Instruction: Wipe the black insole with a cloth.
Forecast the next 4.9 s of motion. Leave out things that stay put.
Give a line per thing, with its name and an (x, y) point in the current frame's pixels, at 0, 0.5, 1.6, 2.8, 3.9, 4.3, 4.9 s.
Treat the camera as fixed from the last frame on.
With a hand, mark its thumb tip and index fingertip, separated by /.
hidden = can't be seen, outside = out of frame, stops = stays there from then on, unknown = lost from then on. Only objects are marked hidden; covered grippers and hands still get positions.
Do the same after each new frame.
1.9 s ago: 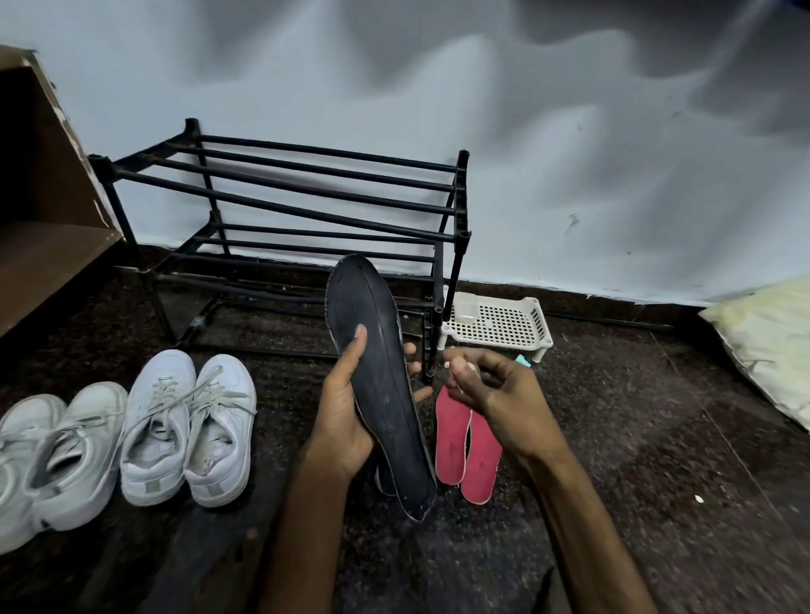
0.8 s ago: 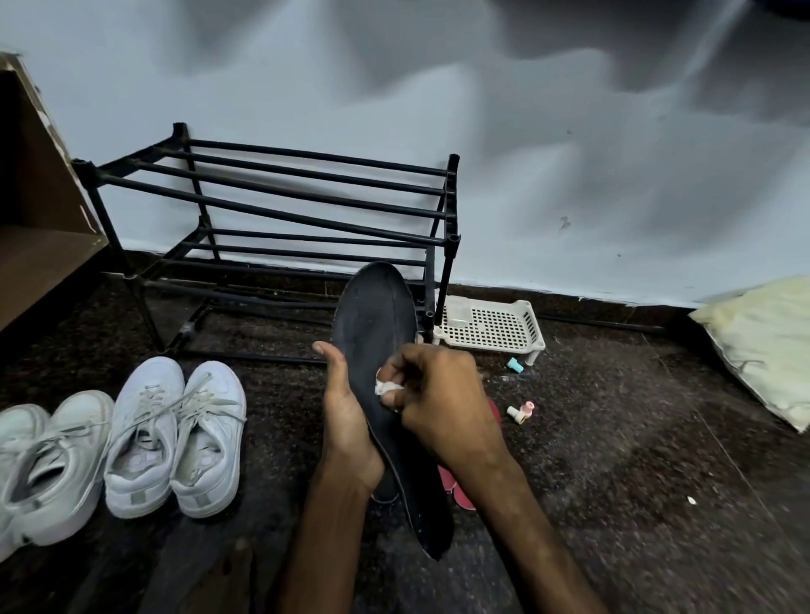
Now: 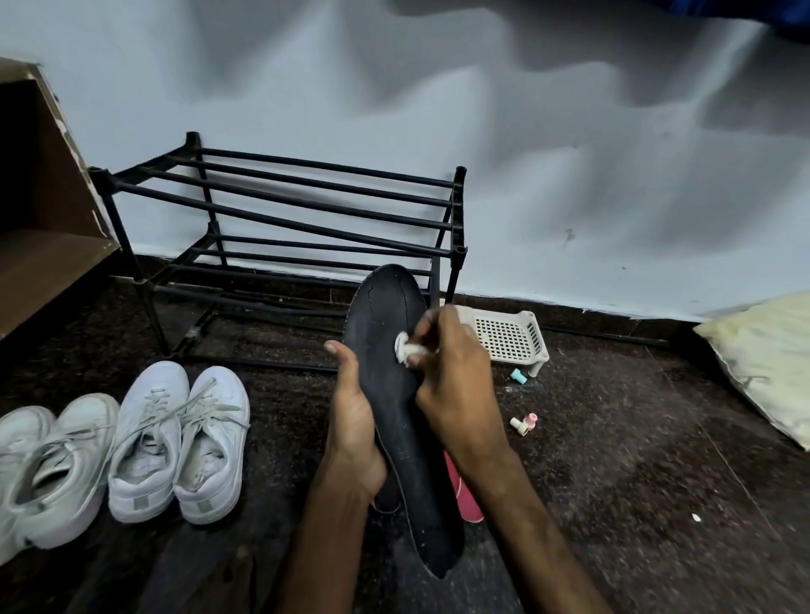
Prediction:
black insole: (399, 411) (419, 427) (383, 439) (349, 393) (363, 440) (384, 439) (350, 411)
small white cloth: (406, 349) (428, 284) (451, 393) (375, 423) (446, 430) (395, 389) (417, 435)
left hand: (339, 336)/(418, 337) (378, 338)/(459, 364) (339, 361)/(393, 367) (303, 368)/(379, 364) (340, 390)/(383, 399) (363, 401)/(422, 403) (301, 380)/(367, 371)
right hand: (422, 364)/(417, 341) (454, 300)/(436, 272) (453, 384)/(441, 382) (389, 428)/(368, 420) (450, 427)/(440, 405) (394, 381)/(396, 365) (414, 429)/(417, 412)

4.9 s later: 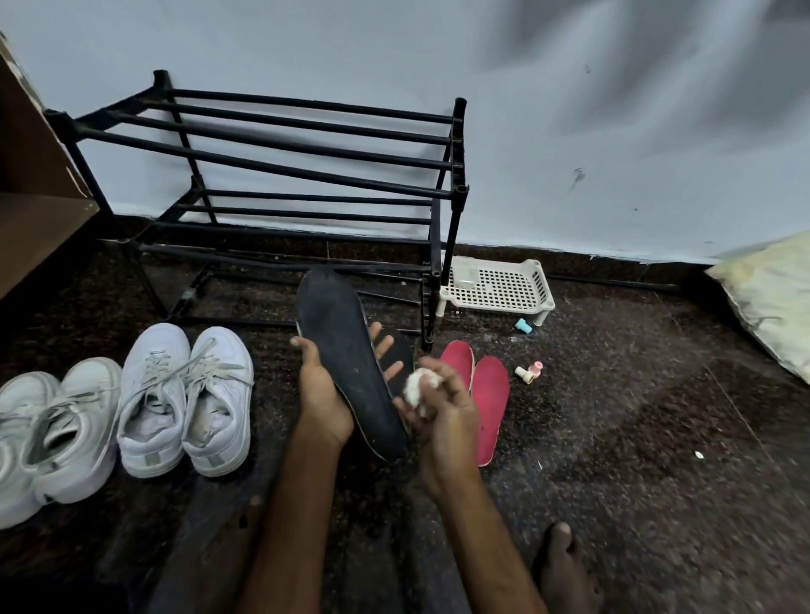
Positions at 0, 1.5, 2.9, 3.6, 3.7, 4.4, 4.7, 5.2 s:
black insole: (351, 365) (366, 368) (368, 367) (368, 367) (371, 367) (358, 365) (364, 361) (344, 371)
small white cloth: (420, 386) (415, 360) (407, 363) (406, 363) (410, 364) (400, 361) (400, 367) (407, 355)
left hand: (297, 335)/(367, 325) (406, 371)/(402, 357) (401, 355)/(399, 354) (403, 361)/(401, 349) (402, 359)/(401, 350) (388, 347)/(389, 347) (395, 350)/(396, 346) (370, 345)/(370, 342)
right hand: (417, 380)/(420, 363) (422, 351)/(438, 341) (408, 353)/(403, 357) (413, 348)/(405, 360) (413, 348)/(397, 357) (415, 338)/(409, 356) (403, 336)/(396, 358) (440, 335)/(439, 349)

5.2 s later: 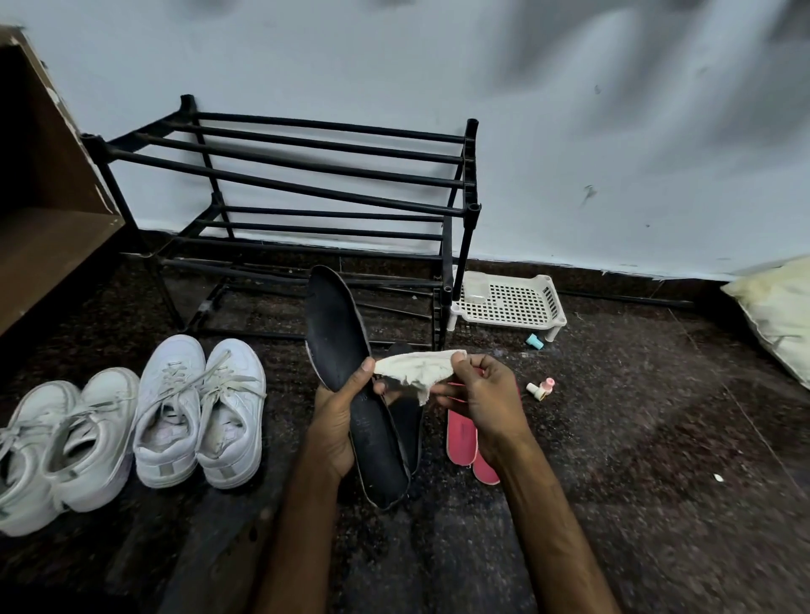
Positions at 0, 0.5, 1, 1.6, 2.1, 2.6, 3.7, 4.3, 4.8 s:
black insole: (357, 386) (382, 384) (386, 379) (379, 374) (351, 351) (349, 376) (307, 325) (296, 331) (363, 365)
small white cloth: (419, 371) (421, 377) (428, 383) (429, 363) (369, 374) (361, 342) (322, 358) (341, 420) (388, 319)
left hand: (384, 360)/(383, 358) (415, 371)/(409, 360) (416, 411)/(413, 365) (418, 381)/(403, 353) (310, 334)/(388, 340) (298, 332)/(377, 330) (253, 310)/(332, 310) (233, 319)/(306, 288) (309, 322)/(382, 327)
right hand: (452, 351)/(451, 365) (436, 359)/(430, 355) (456, 364)/(451, 355) (448, 371)/(447, 365) (365, 406)/(347, 387) (350, 372)/(345, 337) (321, 369)/(304, 356) (350, 422)/(349, 425) (401, 315)/(392, 308)

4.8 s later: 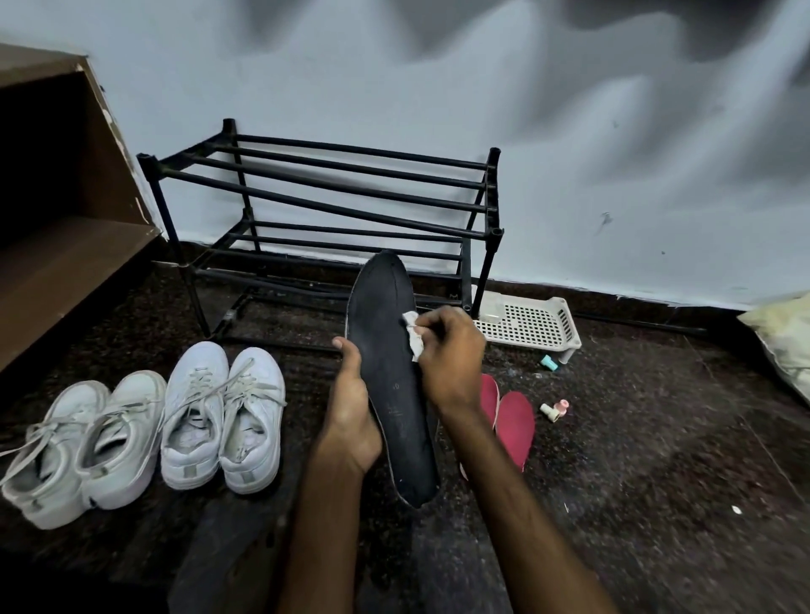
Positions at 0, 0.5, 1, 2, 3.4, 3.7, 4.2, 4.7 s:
black insole: (392, 377) (401, 439) (388, 431) (343, 412) (379, 415) stops
small white cloth: (414, 334) (401, 414) (379, 429) (426, 482) (426, 466) (449, 440) (481, 429) (482, 396)
left hand: (342, 334)/(408, 342) (375, 390)/(424, 412) (364, 384)/(416, 408) (324, 384)/(355, 391) (386, 421)/(374, 394) (438, 399)/(441, 417) (464, 440)/(461, 432) (472, 390)/(475, 389)
right hand: (426, 331)/(418, 324) (410, 411)/(405, 412) (383, 418)/(384, 422) (436, 481)/(430, 473) (431, 460)/(427, 455) (448, 434)/(452, 432) (489, 422)/(503, 416) (478, 410)/(481, 394)

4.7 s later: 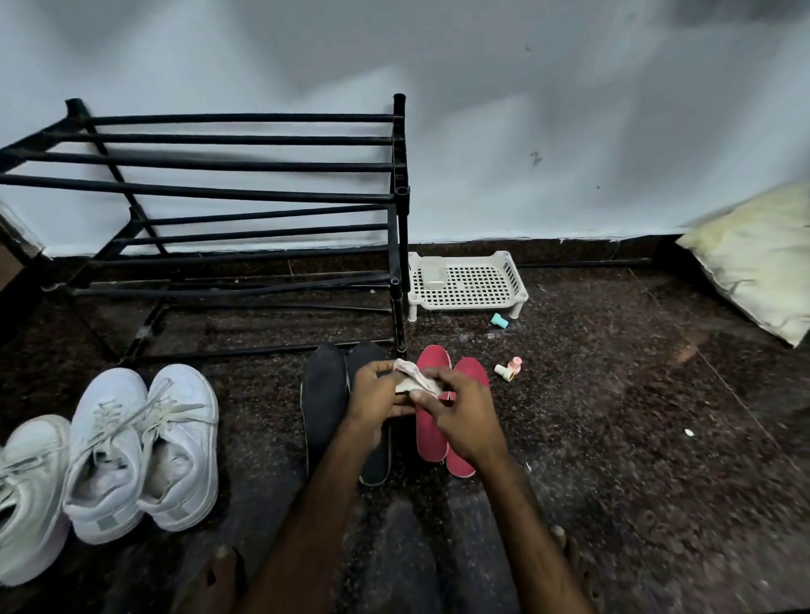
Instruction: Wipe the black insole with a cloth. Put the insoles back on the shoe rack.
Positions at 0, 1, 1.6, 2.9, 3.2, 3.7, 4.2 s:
small white cloth: (415, 379) (432, 271) stops
pink insole: (432, 405) (432, 405) (433, 386) (293, 293) (288, 269) (307, 254) (320, 249)
pink insole: (470, 411) (470, 411) (467, 413) (368, 326) (351, 271) (354, 253) (359, 245)
left hand: (408, 372)/(412, 369) (408, 356)/(409, 354) (444, 409)/(425, 394) (306, 326)/(289, 285) (294, 291)/(290, 262) (313, 271)/(307, 254) (327, 270)/(311, 254)
right hand: (414, 394)/(417, 375) (446, 283)/(443, 276) (473, 422)/(497, 423) (380, 323)/(374, 314) (357, 272)/(355, 267) (353, 252)/(357, 247) (370, 244)/(379, 233)

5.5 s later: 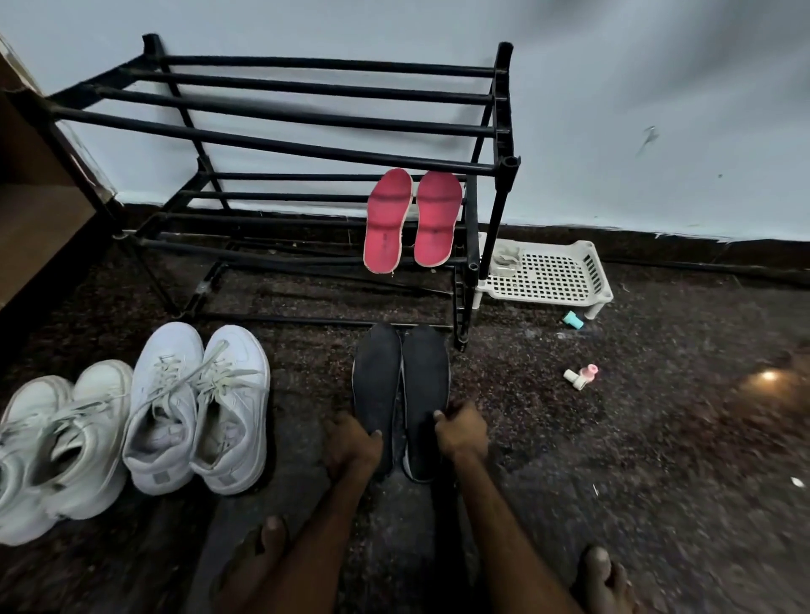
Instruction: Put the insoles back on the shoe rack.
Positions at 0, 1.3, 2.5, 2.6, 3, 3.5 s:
black insole: (376, 395) (179, 250) (228, 211) stops
black insole: (425, 398) (288, 272) (304, 217) (303, 216) (301, 214) (298, 210)
left hand: (380, 428)/(349, 427) (162, 280)/(162, 284) (216, 228)/(206, 235) (218, 228)/(208, 235) (213, 226)/(200, 233) (218, 224)/(210, 237)
right hand: (437, 412)/(455, 414) (288, 291)/(292, 287) (305, 212)/(318, 213) (305, 209)/(319, 211) (304, 224)/(328, 214) (295, 215)/(319, 212)

